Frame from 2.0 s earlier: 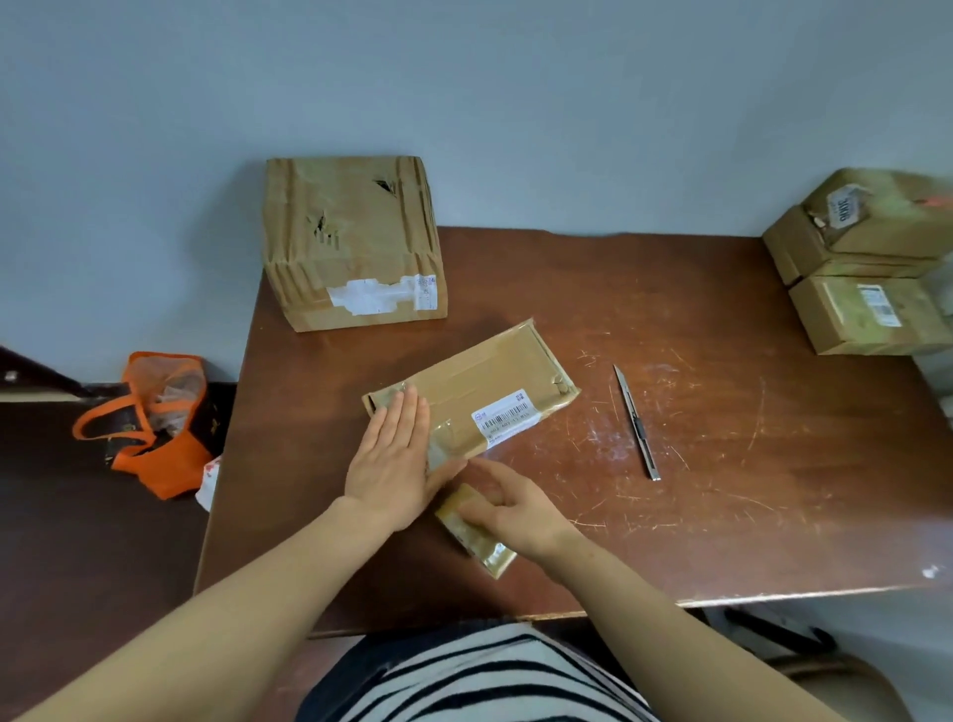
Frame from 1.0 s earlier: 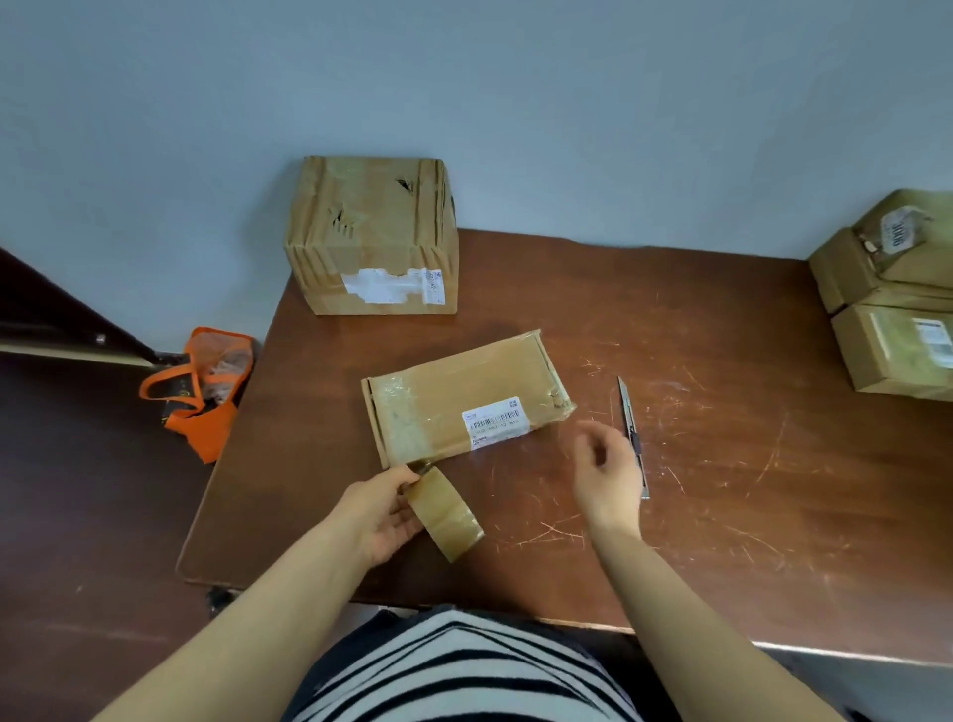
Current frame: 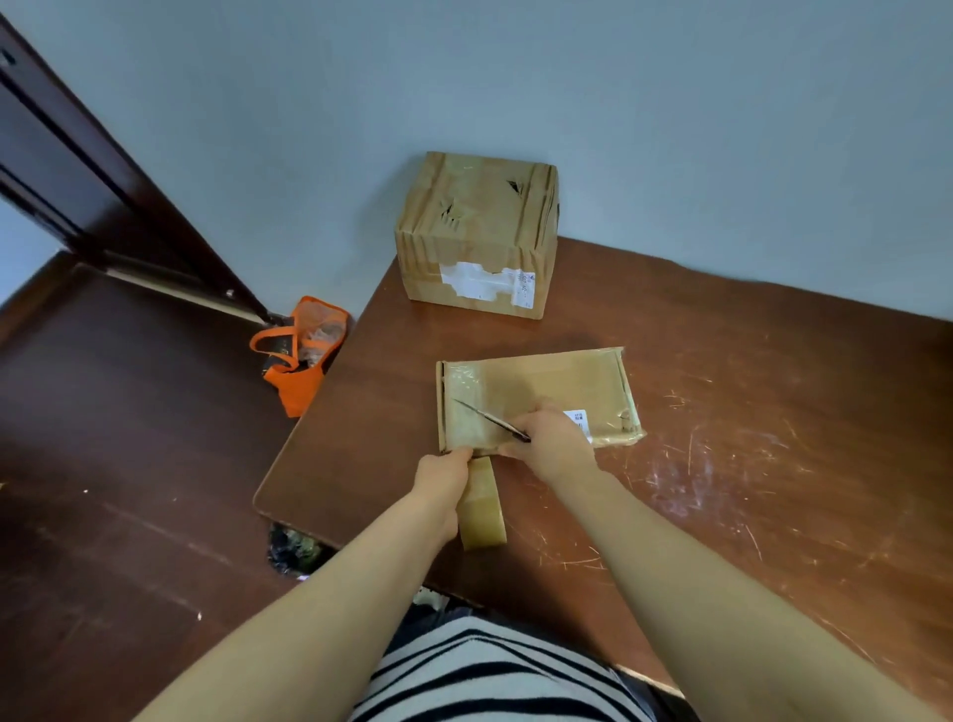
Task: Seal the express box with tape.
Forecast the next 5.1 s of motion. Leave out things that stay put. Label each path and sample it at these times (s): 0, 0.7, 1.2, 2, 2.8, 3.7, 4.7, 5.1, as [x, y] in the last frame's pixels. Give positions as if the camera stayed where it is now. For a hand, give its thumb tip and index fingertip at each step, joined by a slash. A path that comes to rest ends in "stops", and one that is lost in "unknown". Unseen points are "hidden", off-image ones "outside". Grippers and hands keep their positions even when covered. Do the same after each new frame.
flat cardboard box with barcode label: [536, 396] [536, 396] [536, 396] [536, 396] [528, 406] [530, 403] [526, 425] [526, 425]
roll of packing tape: [479, 505] [474, 523] [472, 521] [470, 525] [433, 552] [408, 525] [501, 416] [594, 384]
silver utility knife: [503, 426] [493, 422] [498, 462] [631, 478] stops
left hand: [474, 450]/[465, 463] [462, 482]/[480, 486] [453, 482]/[477, 486] [462, 483]/[481, 487] [425, 493]/[430, 504] [407, 465]/[415, 479] [509, 359]/[518, 344] [616, 344]/[602, 261]
right hand: [500, 444]/[505, 436] [504, 420]/[506, 444] [537, 452]/[530, 467] [465, 442]/[448, 405] [456, 473]/[464, 445] [466, 468]/[459, 430] [526, 356]/[512, 356] [629, 325]/[625, 315]

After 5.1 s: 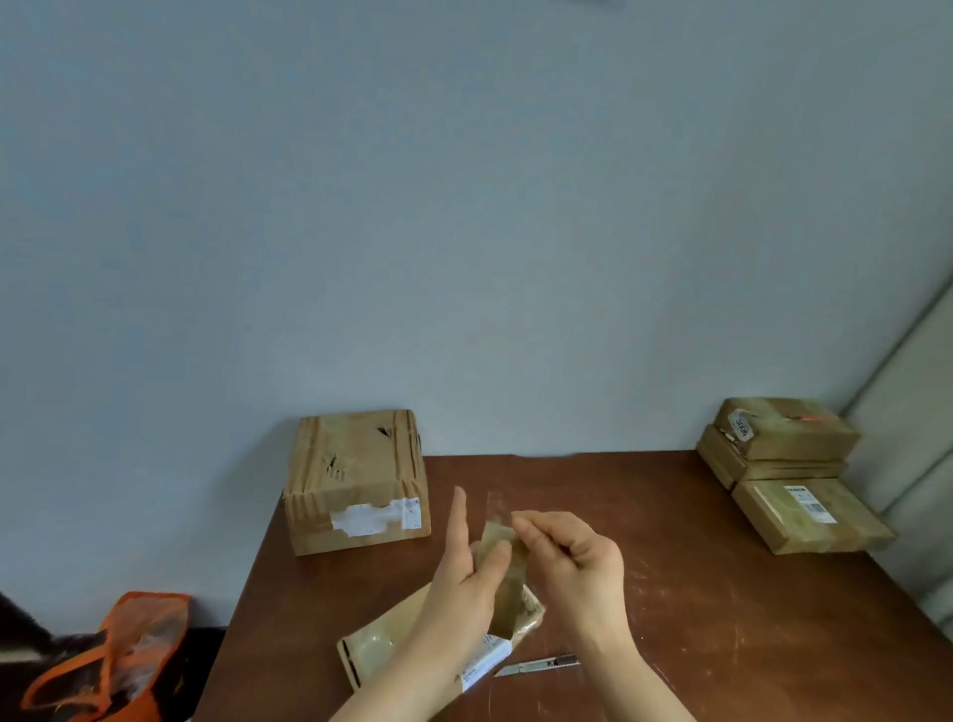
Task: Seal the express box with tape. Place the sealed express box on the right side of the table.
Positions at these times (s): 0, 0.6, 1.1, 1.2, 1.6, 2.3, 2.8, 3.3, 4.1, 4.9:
flat cardboard box with barcode label: [424, 637] [424, 637] [424, 637] [424, 637] [424, 637] [424, 637] [458, 612] [542, 562] [763, 534] [775, 529]
roll of packing tape: [505, 581] [495, 555] [496, 557] [494, 562] [509, 575] [627, 567] stops
left hand: [509, 543]/[480, 486] [472, 484]/[488, 493] [490, 501]/[470, 472] [493, 507]/[488, 465] [502, 513]/[509, 522] [441, 593]/[409, 554] [374, 677]/[354, 686] [476, 569]/[444, 566] [700, 510]/[730, 502] [810, 510]/[756, 491]
right hand: [513, 528]/[510, 523] [492, 510]/[491, 495] [498, 502]/[493, 504] [498, 507]/[493, 509] [511, 518]/[511, 522] [635, 594]/[617, 587] [510, 600]/[509, 597] [613, 536]/[597, 553] [878, 548]/[876, 539] [902, 507]/[890, 503]

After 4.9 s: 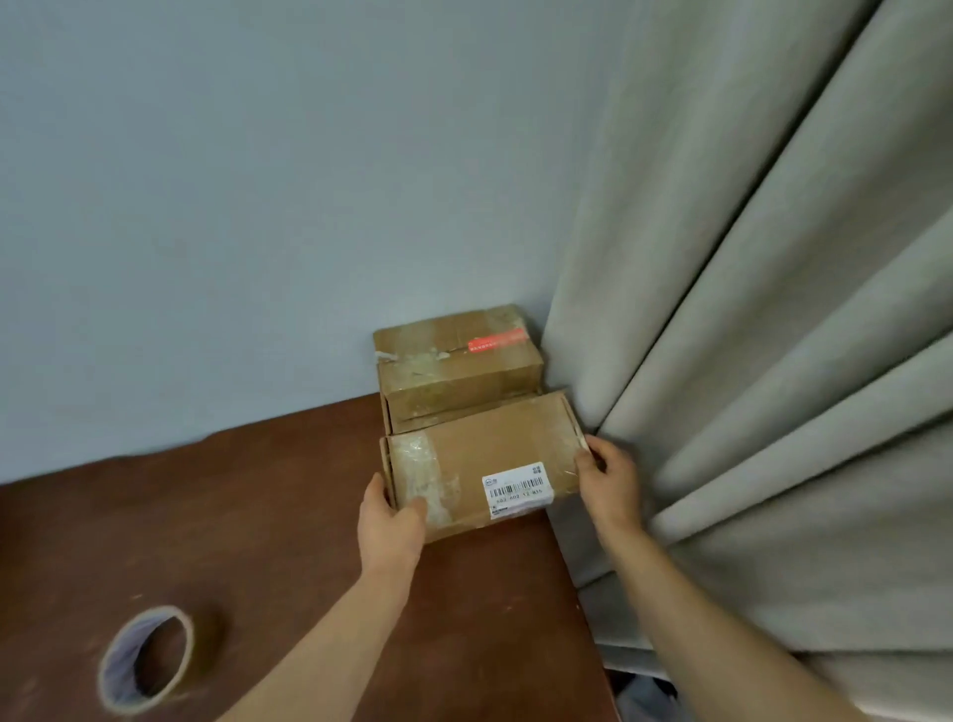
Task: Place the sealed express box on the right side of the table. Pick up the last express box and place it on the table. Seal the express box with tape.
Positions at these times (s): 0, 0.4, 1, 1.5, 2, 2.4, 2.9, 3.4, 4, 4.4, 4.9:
flat cardboard box with barcode label: [485, 467] [492, 467] [546, 405] stops
left hand: [420, 506]/[380, 475] [403, 490]/[347, 467] [152, 577]/[119, 535] outside outside outside outside outside outside outside outside
right hand: [579, 452]/[576, 443] [568, 445]/[579, 421] [232, 534]/[204, 520] outside outside outside outside outside outside outside outside

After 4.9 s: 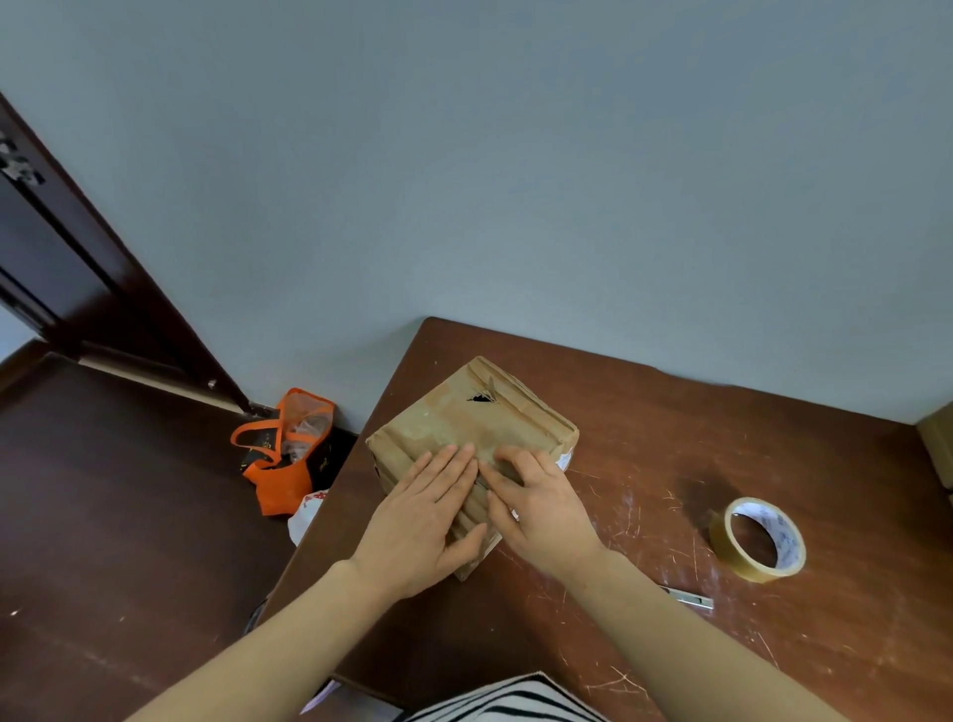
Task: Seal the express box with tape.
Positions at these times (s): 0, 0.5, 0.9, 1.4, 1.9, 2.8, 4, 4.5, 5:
left hand: [487, 514]/[470, 472] [480, 537]/[464, 477] [486, 530]/[478, 474] [487, 534]/[470, 481] [435, 419]/[434, 380] [492, 419]/[493, 376] [483, 423]/[482, 379] [479, 450]/[460, 389] [459, 434]/[433, 390]
right hand: [490, 494]/[483, 470] [491, 493]/[483, 467] [489, 493]/[481, 480] [487, 494]/[477, 474] [500, 405]/[490, 381] [503, 409]/[498, 387] [498, 419]/[498, 418] [493, 410]/[488, 385] [510, 485]/[484, 464]

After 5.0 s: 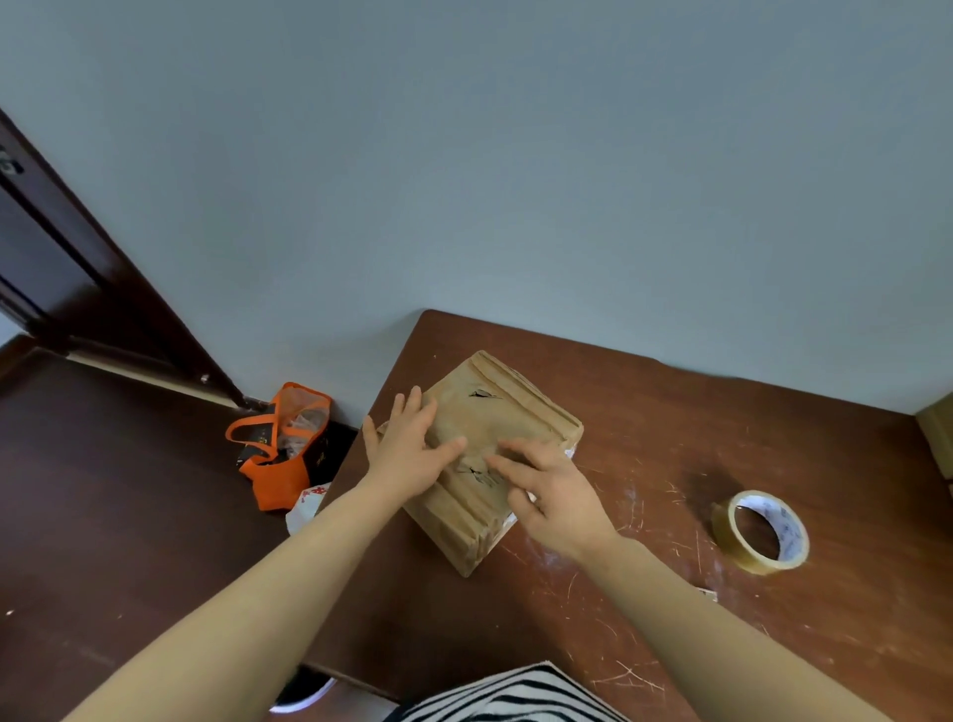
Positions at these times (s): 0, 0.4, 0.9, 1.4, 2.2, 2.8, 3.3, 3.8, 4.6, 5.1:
left hand: [463, 432]/[435, 386] [464, 451]/[436, 386] [454, 455]/[433, 386] [451, 458]/[432, 386] [458, 455]/[432, 387] [469, 452]/[433, 384] [471, 456]/[438, 388] [458, 450]/[464, 442] [465, 468]/[464, 456] [472, 446]/[474, 467]
right hand: [516, 484]/[489, 462] [497, 490]/[475, 474] [481, 465]/[469, 464] [474, 461]/[467, 461] [474, 457]/[465, 459] [478, 456]/[482, 453] [497, 457]/[486, 455] [487, 448]/[480, 445] [476, 454]/[470, 453] [486, 463]/[486, 454]

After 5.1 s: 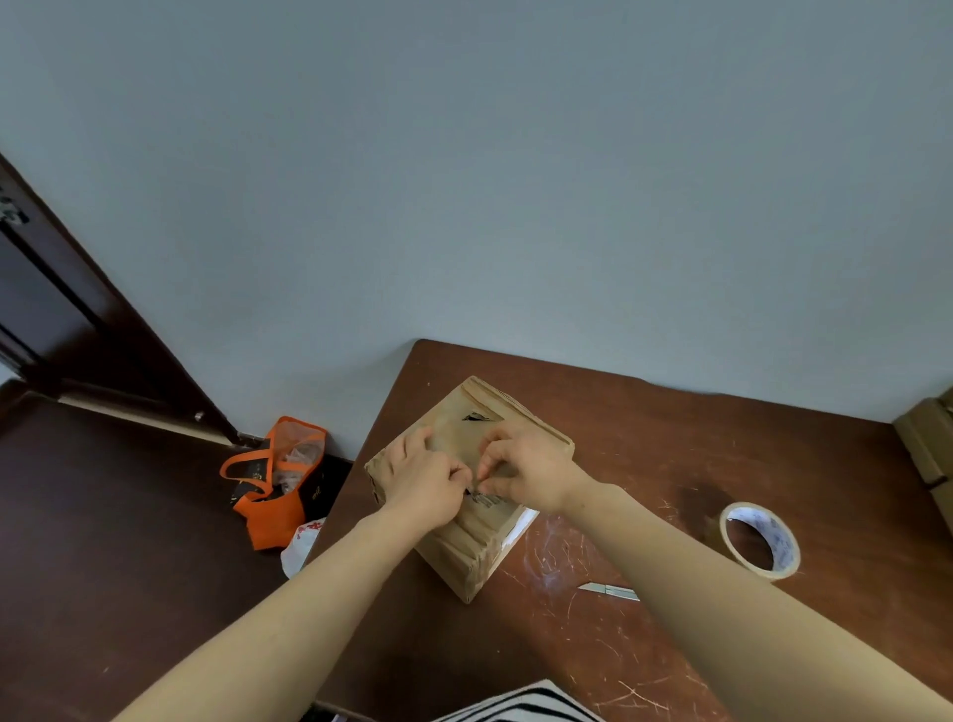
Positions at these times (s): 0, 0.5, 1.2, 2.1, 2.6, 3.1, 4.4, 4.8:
roll of packing tape: [755, 542] [755, 542] [755, 542] [755, 542] [755, 542] [755, 542] [774, 545] [710, 517]
left hand: [466, 468]/[469, 488] [477, 472]/[463, 458] [467, 468]/[460, 437] [478, 465]/[472, 457] [462, 471]/[464, 460] [463, 475]/[471, 456] [665, 511]/[629, 440] [647, 484]/[631, 436]
right hand: [480, 483]/[480, 474] [481, 485]/[486, 478] [484, 479]/[487, 469] [482, 492]/[486, 463] [473, 485]/[483, 478] [495, 490]/[481, 490] [722, 566]/[739, 550] [696, 519]/[682, 517]

